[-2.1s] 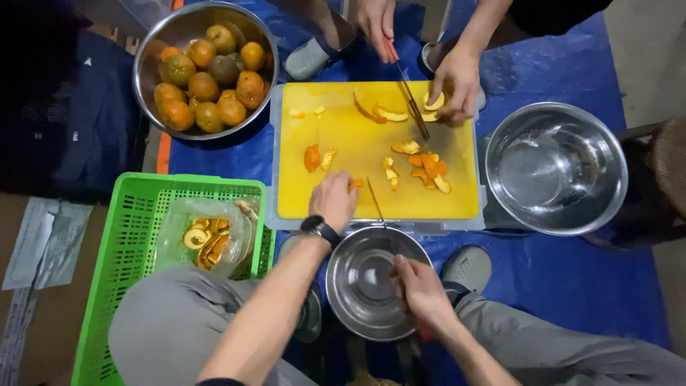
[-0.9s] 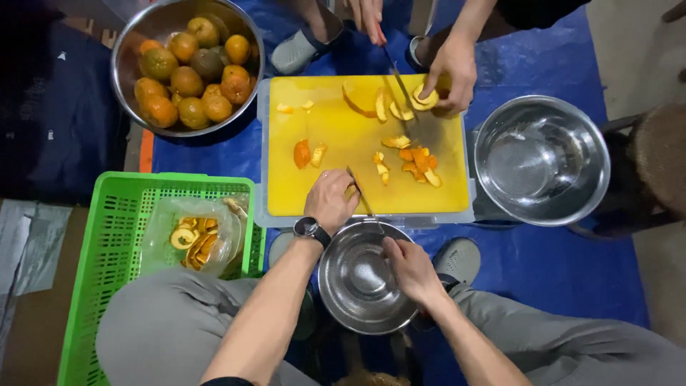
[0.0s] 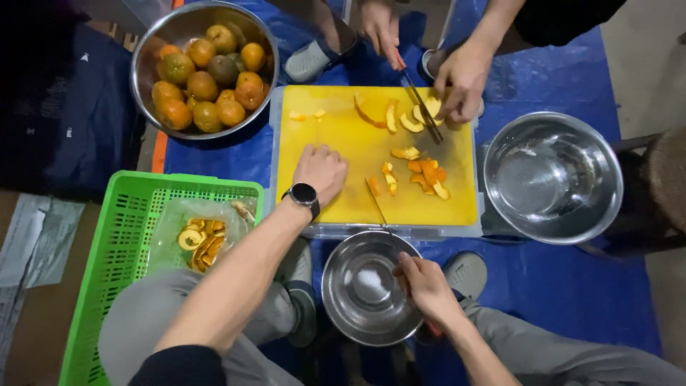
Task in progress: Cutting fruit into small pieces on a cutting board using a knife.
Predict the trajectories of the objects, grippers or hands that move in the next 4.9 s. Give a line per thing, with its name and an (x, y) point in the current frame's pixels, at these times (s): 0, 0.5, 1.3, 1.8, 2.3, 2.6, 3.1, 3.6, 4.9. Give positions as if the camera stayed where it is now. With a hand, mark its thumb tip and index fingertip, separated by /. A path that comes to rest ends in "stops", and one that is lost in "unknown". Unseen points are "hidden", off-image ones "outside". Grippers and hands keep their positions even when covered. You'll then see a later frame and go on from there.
red-handled kitchen knife: (390, 236) (376, 234) (368, 232) (394, 226) (404, 225) (409, 226) (396, 224) (405, 228) (412, 250)
orange peel piece with pith: (342, 189) (350, 204) (348, 197) (346, 192) (359, 191) (354, 191) (346, 190) hidden (325, 175)
pale pith strip: (389, 177) (389, 177) (389, 177) (389, 177) (389, 177) (389, 177) (389, 177) (389, 177) (381, 198)
left hand: (337, 165)/(334, 171) (351, 201)/(348, 198) (352, 204)/(349, 202) (347, 197)/(346, 190) (353, 188)/(357, 185) (371, 186)/(390, 183) (368, 197)/(338, 180) (342, 176)/(342, 163) (381, 206)/(381, 192)
right hand: (402, 252)/(393, 281) (389, 256)/(381, 276) (379, 247)/(373, 272) (407, 243)/(394, 269) (401, 239)/(407, 264) (407, 242)/(419, 259) (405, 242)/(407, 272) (413, 242)/(403, 267) (425, 258)/(427, 293)

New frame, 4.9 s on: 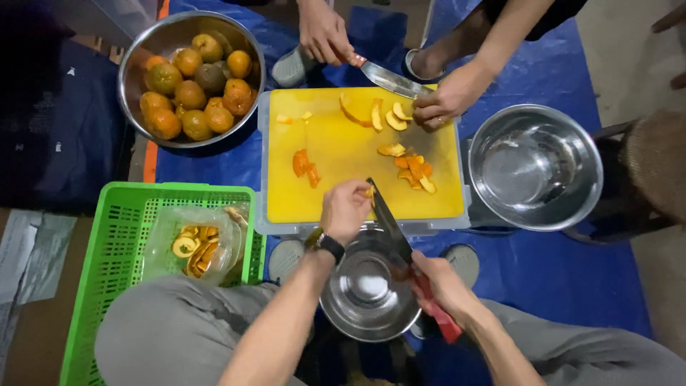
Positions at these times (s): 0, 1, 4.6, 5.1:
red-handled kitchen knife: (401, 242) (421, 300) hidden (493, 201)
pale pith strip: (370, 194) (374, 283) hidden hidden
left hand: (369, 201)/(369, 187) (374, 288)/(372, 280) (304, 77)/(302, 77) (150, 219)/(145, 225)
right hand: (414, 249)/(417, 283) (431, 303)/(450, 352) unknown

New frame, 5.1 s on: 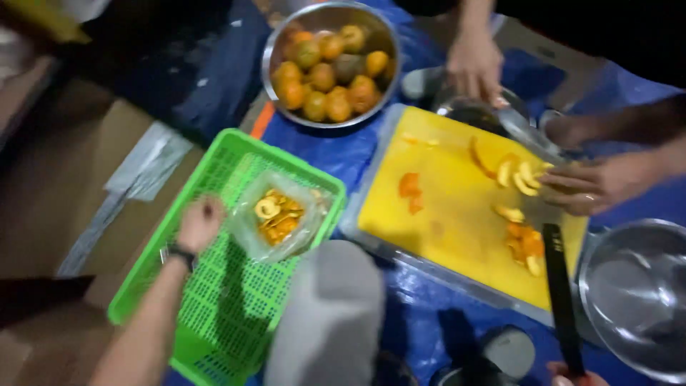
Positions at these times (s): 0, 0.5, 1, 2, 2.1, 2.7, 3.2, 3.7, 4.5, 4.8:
red-handled kitchen knife: (565, 316) (538, 332) (528, 340) (538, 339) (533, 343) (539, 352) (511, 358) (441, 295) (439, 313) (441, 313)
clear plastic bag of peels: (277, 217) (277, 217) (277, 217) (282, 201) (281, 204) (296, 206) (299, 208) (294, 203) stops
orange peel piece with pith: (415, 202) (415, 202) (415, 202) (415, 202) (415, 202) (415, 202) (415, 202) (409, 227) (416, 245) (414, 245)
left hand: (227, 213)/(219, 215) outside outside/(193, 375) (317, 158)/(288, 170) (322, 173)/(311, 198) (330, 183)/(319, 172) (330, 210)/(332, 193) (407, 234)/(401, 226) (414, 254)/(411, 243) (415, 254)/(413, 242)
right hand: (455, 353)/(448, 336) (525, 384)/(525, 379) outside (530, 383)/outside outside outside outside (450, 325)/(445, 352) (452, 346)/(445, 366) (456, 345)/(453, 377)

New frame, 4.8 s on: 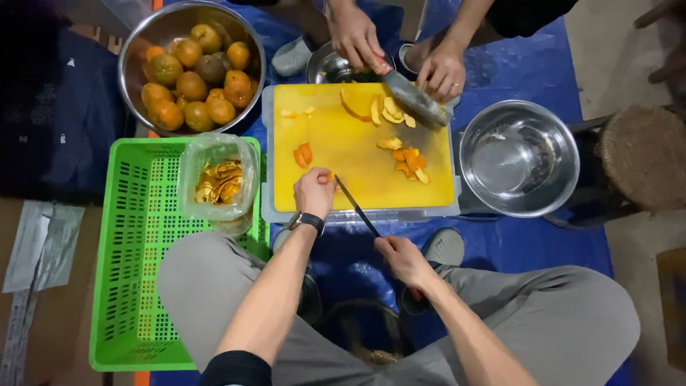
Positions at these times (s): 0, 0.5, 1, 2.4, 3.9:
red-handled kitchen knife: (368, 222) (362, 219) (367, 219) (367, 217) (353, 177)
right hand: (378, 239)/(383, 263) (370, 238)/(377, 260) (379, 232)/(372, 252) (378, 231)/(375, 247) (446, 278)/(465, 246)

